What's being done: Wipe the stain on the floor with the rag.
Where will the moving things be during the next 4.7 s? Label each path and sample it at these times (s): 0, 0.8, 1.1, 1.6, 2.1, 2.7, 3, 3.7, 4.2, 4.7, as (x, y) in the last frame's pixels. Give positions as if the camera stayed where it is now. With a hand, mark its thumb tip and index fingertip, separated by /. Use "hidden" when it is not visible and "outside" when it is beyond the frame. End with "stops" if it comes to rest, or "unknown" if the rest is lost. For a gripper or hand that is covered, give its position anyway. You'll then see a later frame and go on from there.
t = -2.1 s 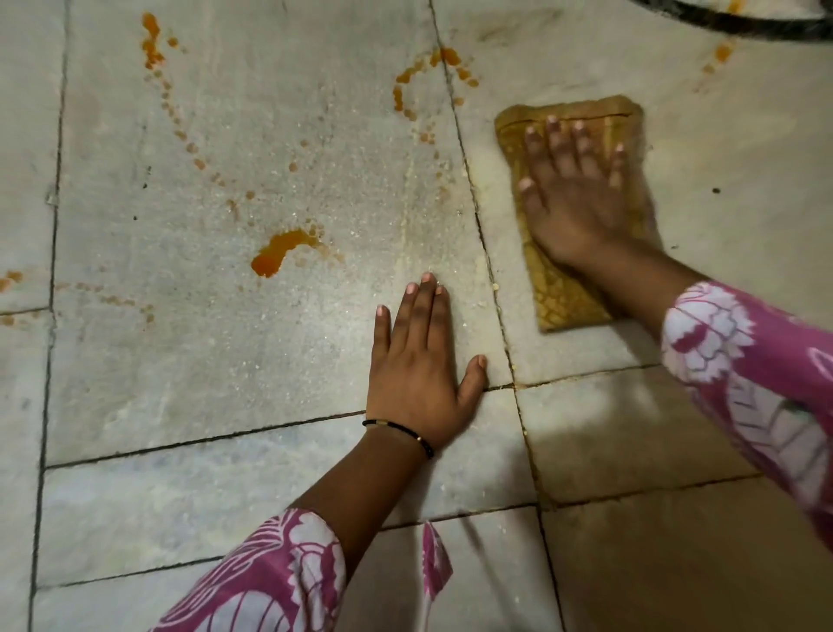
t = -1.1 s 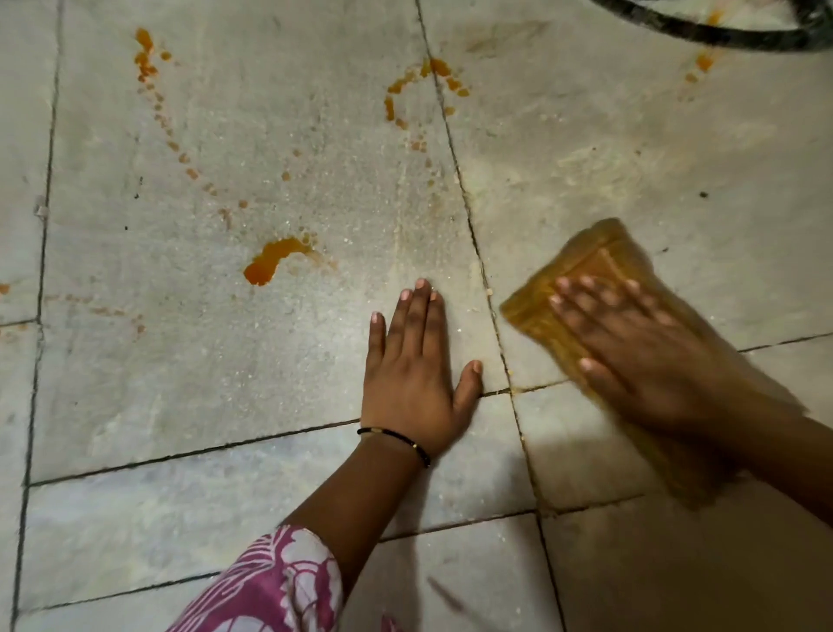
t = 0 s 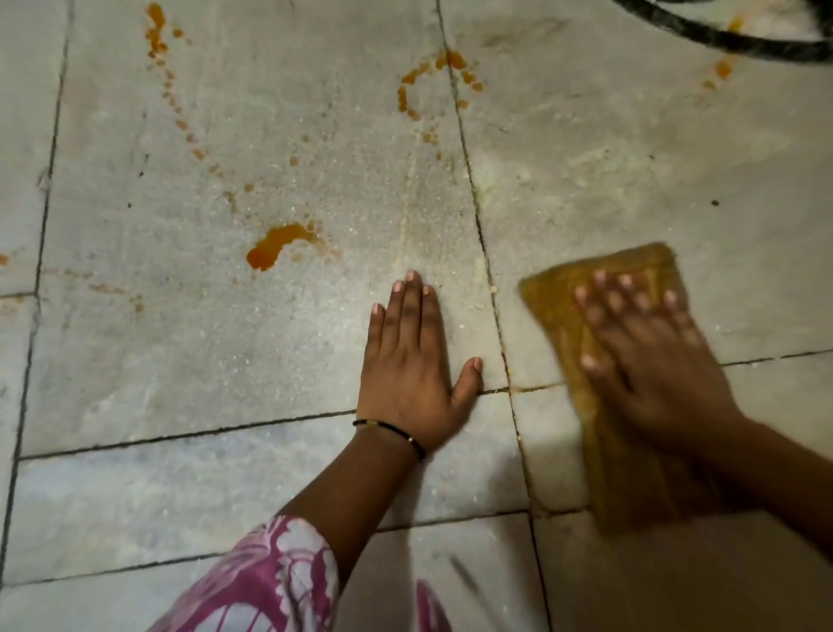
mustard yellow rag: (638, 388) (419, 357) (402, 358) (302, 343) (367, 331) (373, 307) (282, 339) (295, 296) (323, 391) (437, 334)
left hand: (473, 353)/(424, 285) (145, 429)/(188, 330) (126, 374)/(135, 281) (195, 325)/(173, 234) (210, 351)/(177, 263) (214, 347)/(188, 267) (209, 343)/(186, 267) (204, 337)/(188, 267) stops
right hand: (583, 349)/(579, 285) (331, 392)/(299, 328) (355, 396)/(307, 336) (242, 380)/(218, 335) (319, 302)/(334, 239) (325, 277)/(345, 217) (226, 319)/(224, 258) (239, 274)/(243, 214) (270, 363)/(287, 294) (389, 297)/(426, 239)

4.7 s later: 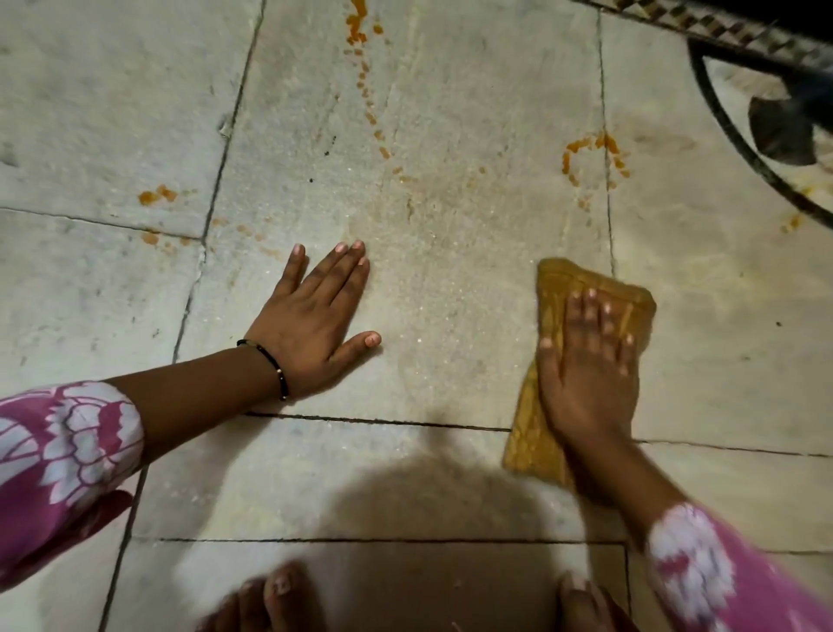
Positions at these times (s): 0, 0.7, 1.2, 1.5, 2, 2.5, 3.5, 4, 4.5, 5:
mustard yellow rag: (582, 381) (542, 357) (528, 264) (499, 404) (568, 385) (526, 343) (326, 393) (421, 352) (239, 190) (266, 321)
left hand: (383, 330)/(361, 260) (381, 330)/(363, 259) (375, 329)/(361, 262) (375, 330)/(361, 261) (375, 331)/(361, 262) (284, 336)/(230, 252) (225, 321)/(178, 266) (193, 309)/(151, 257) (58, 265)/outside (70, 263)/(14, 233)
right hand: (549, 339)/(579, 296) (505, 321)/(534, 273) (508, 224)/(522, 186) (461, 367)/(484, 314) (537, 345)/(571, 308) (499, 304)/(522, 259) (275, 390)/(262, 325) (376, 341)/(376, 274) (192, 184)/(175, 127) (198, 344)/(174, 283)

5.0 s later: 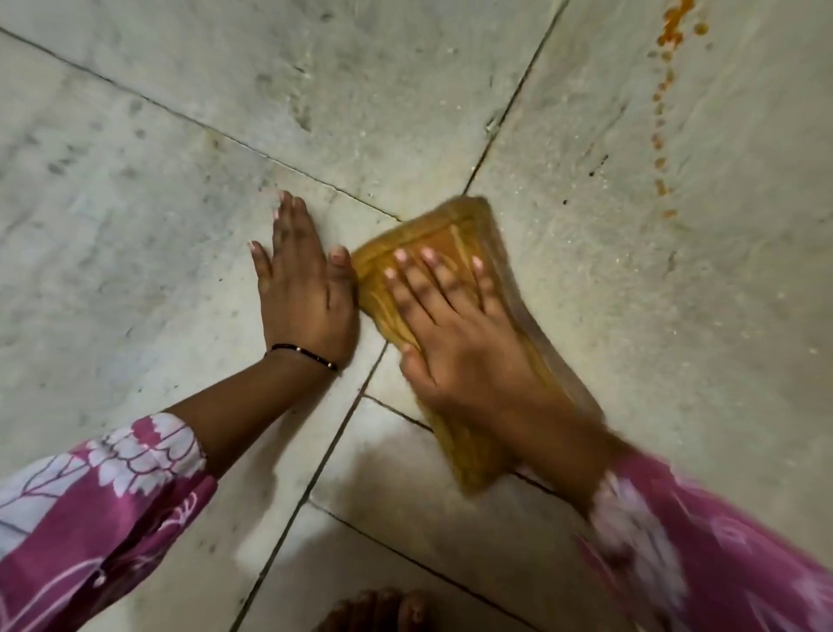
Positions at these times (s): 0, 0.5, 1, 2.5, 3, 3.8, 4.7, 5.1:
mustard yellow rag: (471, 341) (626, 353) (544, 213) (710, 350) outside (803, 396) (717, 340) (732, 355)
left hand: (337, 243)/(295, 197) (386, 271)/(342, 208) (375, 262)/(341, 206) (563, 323)/(552, 236) (563, 323)/(551, 237) (563, 324)/(551, 237) (548, 309)/(545, 234) (550, 315)/(547, 241)
right hand: (406, 345)/(398, 275) (574, 328)/(593, 256) (514, 190)/(526, 129) (673, 301)/(731, 263) (799, 364)/outside (750, 332)/(826, 296) (668, 303)/(690, 234) (720, 330)/(711, 245)

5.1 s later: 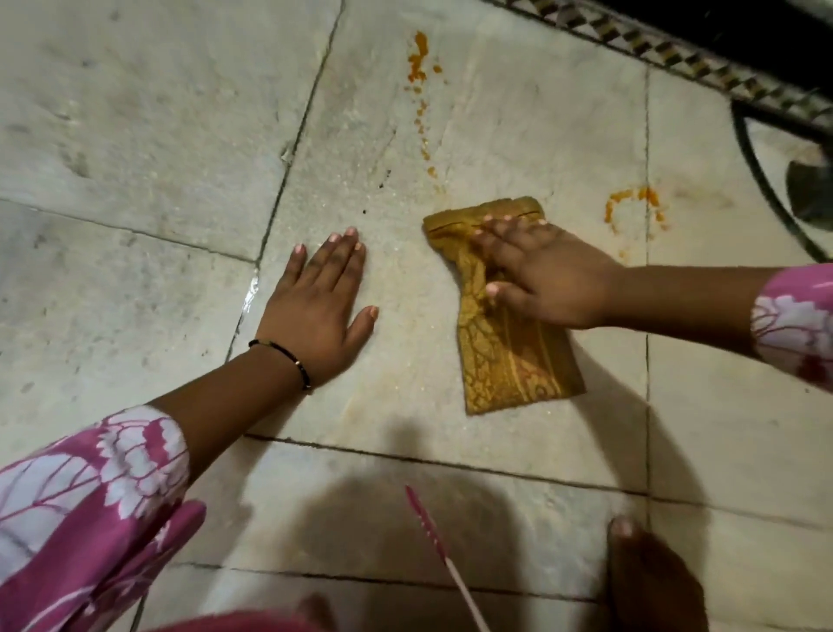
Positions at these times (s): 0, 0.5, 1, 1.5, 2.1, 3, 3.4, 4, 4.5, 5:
mustard yellow rag: (505, 306) (503, 303) (707, 287) (617, 218) (658, 295) (672, 235) (701, 352) (803, 464) (782, 420) (796, 315)
left hand: (373, 308)/(358, 247) (441, 269)/(395, 216) (596, 306)/(551, 249) (577, 296)/(535, 241) (586, 293)/(533, 241) (576, 294)/(535, 241) (577, 293)/(535, 240) (720, 339)/(708, 274) (699, 344)/(685, 287) (701, 348)/(680, 291)
right hand: (487, 288)/(475, 228) (469, 308)/(459, 249) (686, 267)/(688, 232) (576, 210)/(600, 160) (614, 292)/(617, 246) (651, 226)/(646, 189) (654, 341)/(667, 299) (770, 438)/(777, 392) (739, 389)/(752, 345) (768, 276)/(795, 249)

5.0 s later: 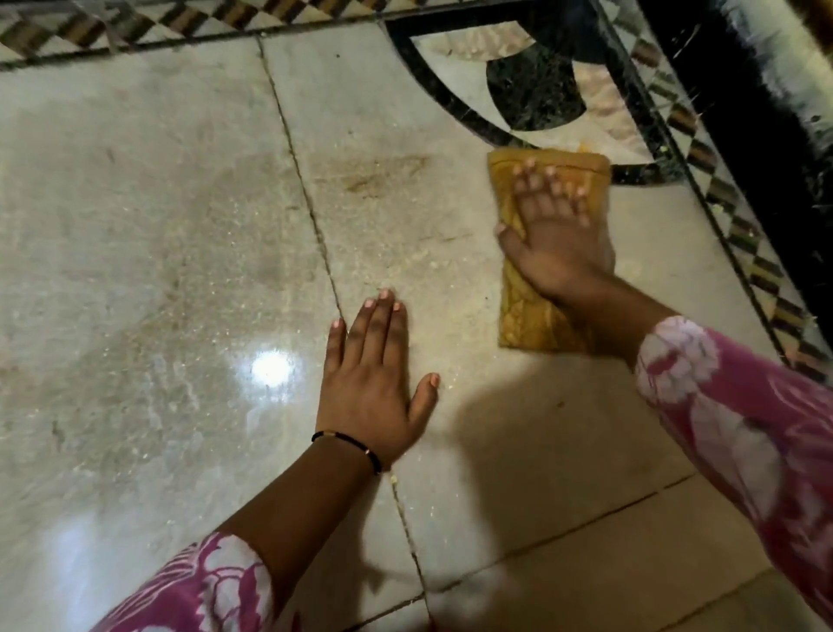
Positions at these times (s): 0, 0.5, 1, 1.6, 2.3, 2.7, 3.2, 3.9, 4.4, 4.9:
mustard yellow rag: (553, 250) (584, 188) (614, 226) (583, 270) (619, 272) (528, 302) (550, 238) (464, 375) (475, 369) (496, 388)
left hand: (434, 373)/(396, 307) (453, 322)/(403, 235) (453, 320)/(402, 232) (451, 318)/(400, 231) (448, 317)/(397, 231) (452, 319)/(401, 235) (451, 319)/(400, 233) (309, 360)/(262, 298) (319, 360)/(271, 302) (326, 361)/(272, 303)
right hand: (500, 224)/(520, 172) (536, 151)/(571, 114) (573, 180)/(604, 140) (540, 234)/(553, 184) (573, 235)/(593, 186) (472, 290)/(474, 236) (489, 205)/(516, 157) (527, 305)/(493, 278) (444, 403)/(425, 360) (503, 334)/(505, 302)

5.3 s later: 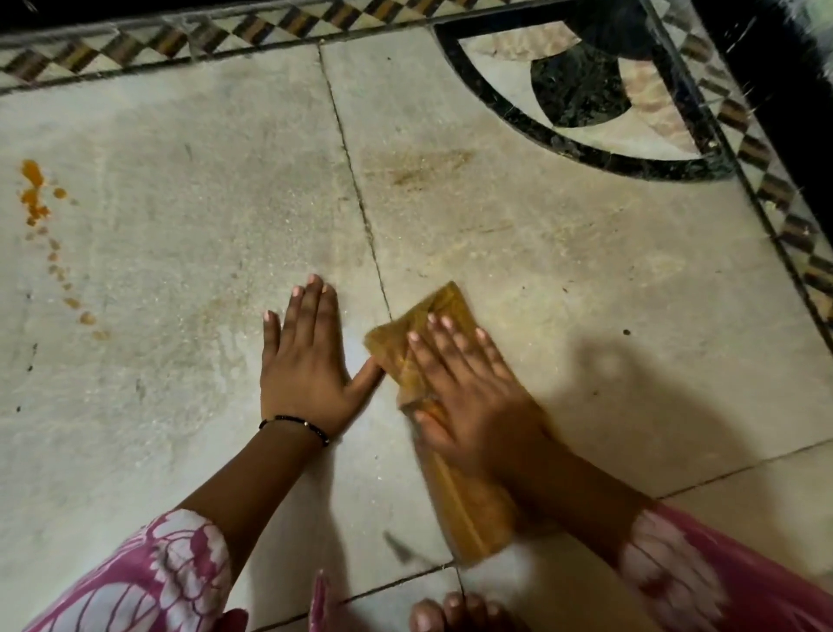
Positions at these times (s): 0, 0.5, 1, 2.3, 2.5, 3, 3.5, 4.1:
mustard yellow rag: (465, 417) (487, 224) (551, 212) (444, 174) (382, 260) (393, 208) (469, 237) (492, 276)
right hand: (418, 412)/(418, 337) (449, 195)/(477, 150) (511, 182)/(537, 134) (402, 144)/(424, 99) (333, 252)/(323, 196) (352, 188)/(368, 131) (429, 213)/(434, 165) (446, 255)/(446, 204)

